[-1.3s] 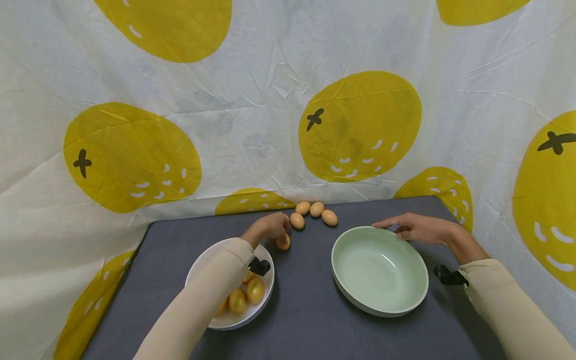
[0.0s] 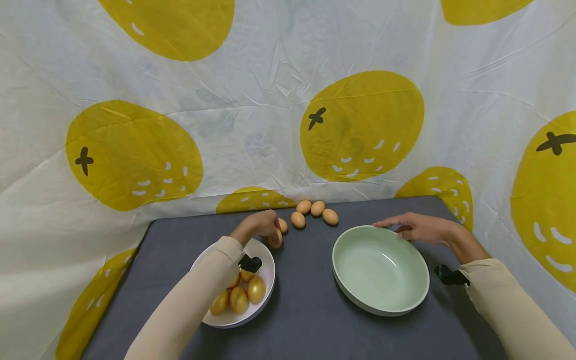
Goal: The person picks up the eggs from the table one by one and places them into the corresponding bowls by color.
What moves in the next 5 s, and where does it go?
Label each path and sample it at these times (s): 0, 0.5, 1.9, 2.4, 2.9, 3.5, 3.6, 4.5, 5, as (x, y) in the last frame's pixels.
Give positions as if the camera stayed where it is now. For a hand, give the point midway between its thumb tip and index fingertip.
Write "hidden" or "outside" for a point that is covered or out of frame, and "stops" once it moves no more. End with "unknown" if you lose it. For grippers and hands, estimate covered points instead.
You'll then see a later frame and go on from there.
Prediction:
brown egg: (276, 239) (276, 238) (274, 228) (283, 220) (298, 223) (318, 235) (321, 236) (345, 249) (356, 256)
left hand: (285, 240) (285, 239) (284, 226) (294, 218) (308, 221) (329, 234) (331, 235) (357, 248) (367, 256)

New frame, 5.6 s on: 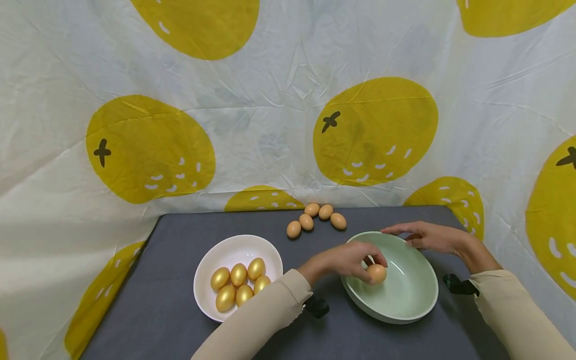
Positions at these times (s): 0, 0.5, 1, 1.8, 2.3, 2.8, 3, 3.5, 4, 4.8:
brown egg: (376, 274) (375, 275) (376, 277) (380, 289) (387, 292) stops
left hand: (386, 276) (385, 278) (385, 281) (388, 288) (383, 279) (360, 252) (347, 245) (320, 229) (305, 216) (306, 220)

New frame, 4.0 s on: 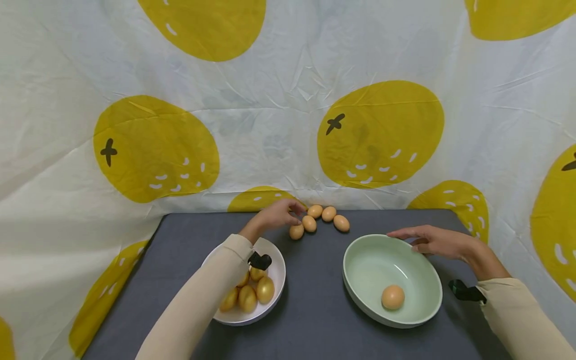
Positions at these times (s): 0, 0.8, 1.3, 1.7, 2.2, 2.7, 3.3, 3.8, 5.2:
brown egg: (296, 231) (296, 231) (297, 232) (297, 234) (299, 234) (296, 232) (298, 224) (304, 226) (360, 256)
left hand: (308, 218) (309, 222) (306, 224) (305, 226) (304, 229) (302, 227) (303, 225) (313, 223) (369, 256)

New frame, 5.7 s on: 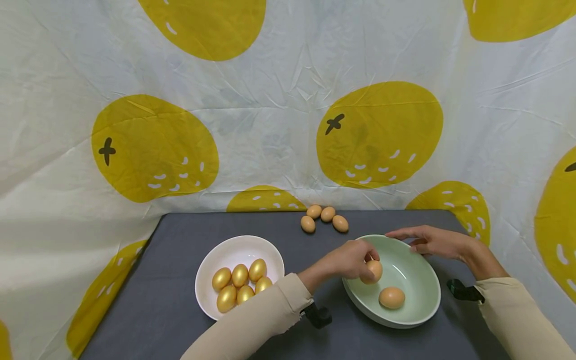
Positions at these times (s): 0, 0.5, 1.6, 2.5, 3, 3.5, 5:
brown egg: (373, 271) (375, 281) (378, 294) stops
left hand: (383, 272) (383, 282) (382, 271) (342, 223) (324, 215) (314, 222) (303, 226)

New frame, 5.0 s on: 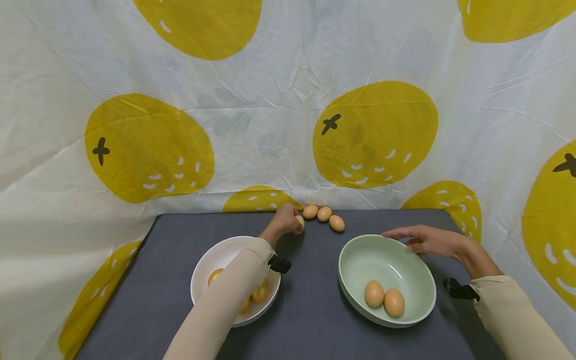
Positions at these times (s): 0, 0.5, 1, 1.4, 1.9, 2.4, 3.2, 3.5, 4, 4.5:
brown egg: (299, 224) (301, 222) (311, 223) (323, 228) (345, 240) (358, 255) (368, 277) (369, 280) (368, 283) (365, 288)
left hand: (300, 226) (309, 221) (320, 222) (332, 227) (354, 241) (368, 257) (377, 278) (378, 281) (377, 285) (374, 285)

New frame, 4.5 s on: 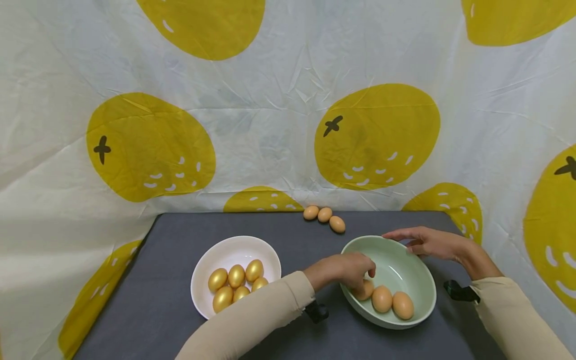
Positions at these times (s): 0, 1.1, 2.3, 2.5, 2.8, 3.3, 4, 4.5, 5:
brown egg: (337, 224) (337, 224) (339, 225) (340, 225) (338, 229) (339, 237) stops
left hand: (374, 287) (350, 233) (349, 228) (349, 227) (348, 227) (346, 235) (346, 237) (348, 236) (345, 241)

